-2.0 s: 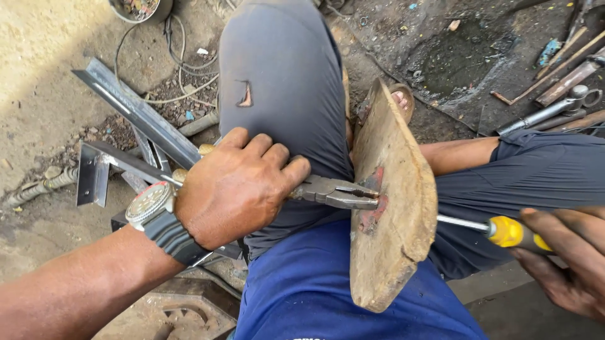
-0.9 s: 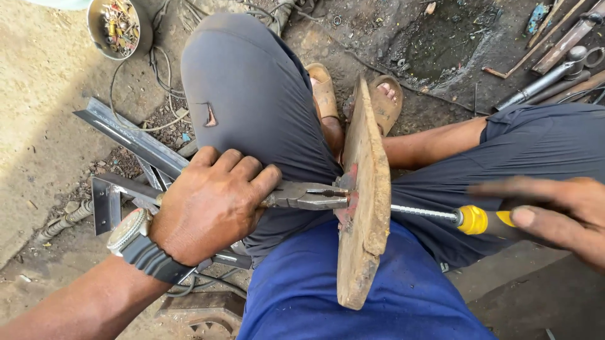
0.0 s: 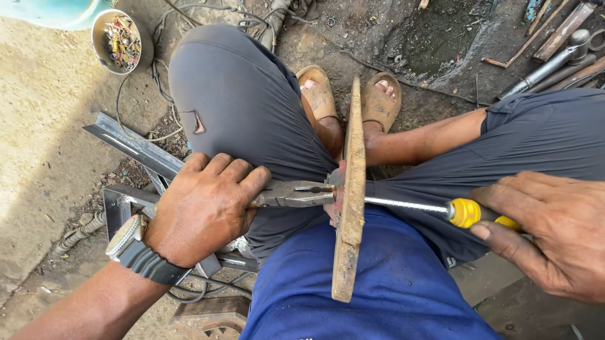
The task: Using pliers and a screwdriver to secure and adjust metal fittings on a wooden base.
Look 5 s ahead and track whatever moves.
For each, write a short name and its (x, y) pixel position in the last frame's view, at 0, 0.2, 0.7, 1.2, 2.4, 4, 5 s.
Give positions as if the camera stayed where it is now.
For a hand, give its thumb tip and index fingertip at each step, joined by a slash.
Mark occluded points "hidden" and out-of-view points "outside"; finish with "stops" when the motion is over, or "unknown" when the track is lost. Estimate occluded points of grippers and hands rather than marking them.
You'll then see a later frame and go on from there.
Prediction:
wooden board with red metal fitting: (351, 189) (349, 189) (350, 189) (349, 187) (359, 186) (345, 211) (378, 201)
yellow-handled pliers: (279, 194) (277, 193) (278, 192) (277, 191) (286, 188) (301, 203) (314, 197)
yellow and black screwdriver: (463, 212) (461, 207) (462, 211) (444, 210) (398, 203) hidden (453, 219)
left hand: (251, 204)/(257, 174) (251, 203)/(258, 173) (253, 206)/(257, 174) (252, 205)/(256, 173) (259, 199)/(260, 174) (280, 188)/(271, 194) (312, 235)/(309, 220)
right hand: (487, 229)/(476, 207) (472, 230)/(474, 193) (453, 238)/(477, 197) (442, 219)/(435, 196) (412, 215)/(434, 230) unknown

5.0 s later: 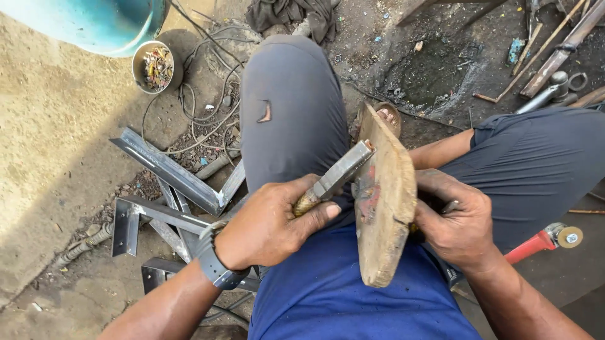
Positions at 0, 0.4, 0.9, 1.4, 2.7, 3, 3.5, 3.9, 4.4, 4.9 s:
wooden board with red metal fitting: (385, 194) (403, 194) (422, 189) (398, 190) (403, 183) (399, 196) (395, 195) (396, 199) (401, 200) (446, 224)
yellow-handled pliers: (331, 181) (349, 184) (367, 196) (379, 210) (432, 273) (429, 268) (420, 271) (411, 270) (410, 269) (415, 222)
yellow and black screwdriver: (452, 205) (431, 215) (436, 225) (453, 215) hidden hidden (453, 201) (454, 219) (459, 221) (506, 179)
left hand: (330, 212)/(326, 204) (355, 227)/(345, 226) (372, 235)/(358, 229) (357, 235)/(376, 187) (397, 243)/(452, 225) (383, 242)/(443, 224) (370, 248)/(444, 230) (366, 252)/(440, 228) (364, 253)/(438, 229) (390, 248)/(439, 198)
right hand: (407, 205)/(403, 182) (390, 198)/(396, 195) (411, 194)/(410, 194) (416, 218)/(412, 183) (444, 214)/(435, 181) (424, 221)/(424, 184) (420, 205)/(404, 187) (423, 218)/(422, 200) (431, 212)/(429, 205) (447, 170)/(447, 157)

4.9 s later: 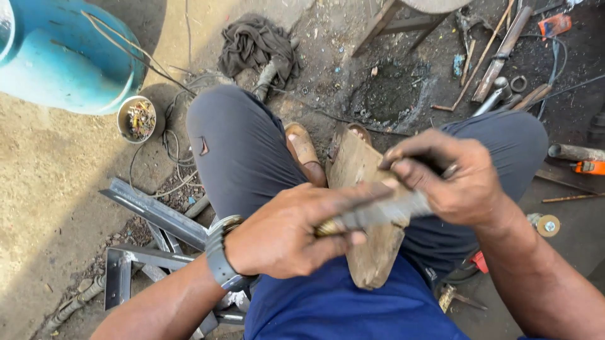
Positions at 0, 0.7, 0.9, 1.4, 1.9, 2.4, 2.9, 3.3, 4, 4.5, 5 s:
yellow-handled pliers: (371, 214) (327, 184) (331, 183) (329, 178) (331, 180) (332, 176) (334, 174) (336, 175) (335, 176) (326, 165) (317, 161)
yellow and black screwdriver: (450, 171) (452, 193) (450, 195) (430, 205) (443, 184) (456, 174) (454, 181) (446, 183) (442, 184) (461, 167) (477, 72)
small rusty bolt: hidden (386, 169) (387, 170) (386, 169) (390, 171) (390, 169) (391, 166) (393, 168) (396, 168) (434, 110) hidden
left hand: (355, 242)/(386, 190) (297, 198)/(326, 157) (300, 198)/(328, 156) (296, 188)/(320, 149) (299, 192)/(325, 150) (299, 187)/(323, 146) (304, 185)/(328, 144) (306, 187)/(330, 146) (304, 188)/(333, 145) (317, 189)/(334, 147) (321, 183)/(323, 159)
right hand: (401, 170)/(399, 159) (397, 176)/(401, 163) (402, 178)/(401, 166) (421, 182)/(397, 162) (397, 176)/(401, 172) (396, 182)/(404, 160) (402, 173)/(399, 165) (400, 174)/(400, 167) (395, 178)/(393, 167) (447, 111)/(440, 122) (454, 5)/(457, 8)

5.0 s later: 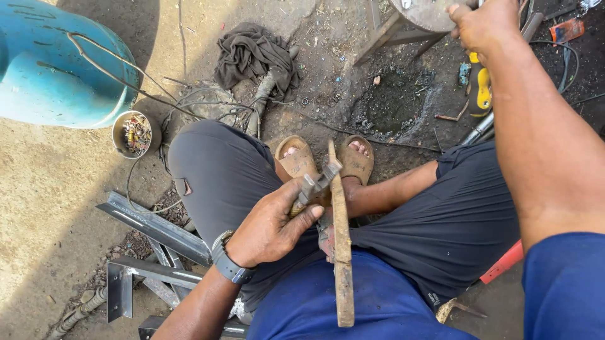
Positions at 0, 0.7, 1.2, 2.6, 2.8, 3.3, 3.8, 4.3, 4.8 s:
wooden board with red metal fitting: (340, 234) (344, 226) (424, 190) (419, 162) (411, 165) (389, 191) (361, 216) (316, 225) (310, 218)
yellow-handled pliers: (310, 189) (304, 157) (324, 147) (344, 194) (345, 195) (335, 211) (314, 226) (269, 241) (258, 240)
yellow and black screwdriver: (480, 80) (382, 177) hidden hidden hidden (454, 128) (423, 151) (369, 209) (415, 211)
left hand: (315, 213)/(317, 186) (324, 181)/(322, 163) (341, 170)/(339, 151) (307, 237)/(325, 200) (298, 235)/(321, 197) (275, 247)/(308, 211) (253, 246)/(271, 228) (244, 251)/(254, 220) (238, 252)/(247, 223)
right hand: (456, 9)/(459, 13) (362, 212)/(337, 152) (513, 164)/(449, 142) (484, 117)/(431, 96) (463, 108)/(419, 104) (445, 138)/(403, 129) (408, 167)/(374, 148) (359, 161)/(332, 150) (406, 236)/(408, 189)

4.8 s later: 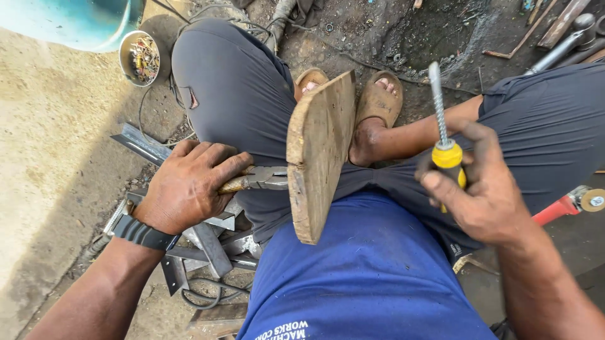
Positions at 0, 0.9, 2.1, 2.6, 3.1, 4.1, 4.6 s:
wooden board with red metal fitting: (320, 156) (316, 157) (318, 157) (326, 160) (332, 172) (345, 172) (342, 169)
yellow-handled pliers: (260, 178) (256, 181) (261, 179) (267, 185) (270, 197) (278, 198) (276, 195)
yellow and black screwdriver: (446, 154) (404, 204) (418, 193) (426, 215) (428, 218) (455, 226) (448, 221)
left hand: (238, 189)/(249, 158) (238, 189)/(246, 159) (242, 189)/(248, 160) (235, 196)/(252, 163) (239, 198)/(253, 174) (242, 196)/(256, 171) (241, 198)/(256, 167)
right hand: (430, 183)/(442, 127) (424, 224)/(402, 192) (447, 210)/(418, 178) (461, 233)/(422, 201) (459, 241)/(420, 207) (501, 241)/(456, 199) (488, 231)/(450, 196)

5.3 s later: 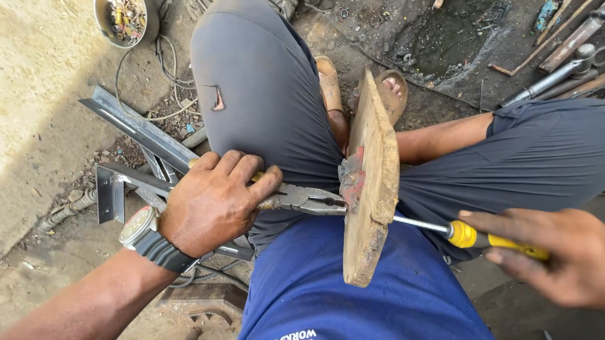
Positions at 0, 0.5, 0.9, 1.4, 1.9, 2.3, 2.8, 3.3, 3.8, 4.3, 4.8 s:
wooden board with red metal fitting: (371, 179) (373, 177) (379, 177) (380, 174) (375, 170) (371, 168) (371, 170) (379, 172) stops
yellow-handled pliers: (295, 198) (296, 194) (301, 194) (302, 193) (300, 188) (298, 186) stops
yellow and black screwdriver: (461, 234) (464, 229) (472, 232) (474, 222) (471, 220) (470, 218) (479, 213) (425, 195) (428, 195) (424, 197) (429, 202)
left hand: (255, 194)/(273, 166) (255, 192)/(274, 165) (257, 189)/(275, 164) (260, 190)/(276, 164) (259, 190)/(280, 157) (268, 191)/(279, 158) (270, 191)/(281, 158) (264, 191)/(284, 157) stops
right hand: (500, 250)/(468, 219) (488, 251)/(489, 224) (496, 251)/(487, 227) (490, 246)/(495, 217) (468, 244)/(486, 209) (452, 239)/(453, 192) (461, 210)/(465, 198) (391, 205)/(390, 213) (396, 209)/(400, 205) (396, 210)/(393, 199) (396, 216)/(393, 202)

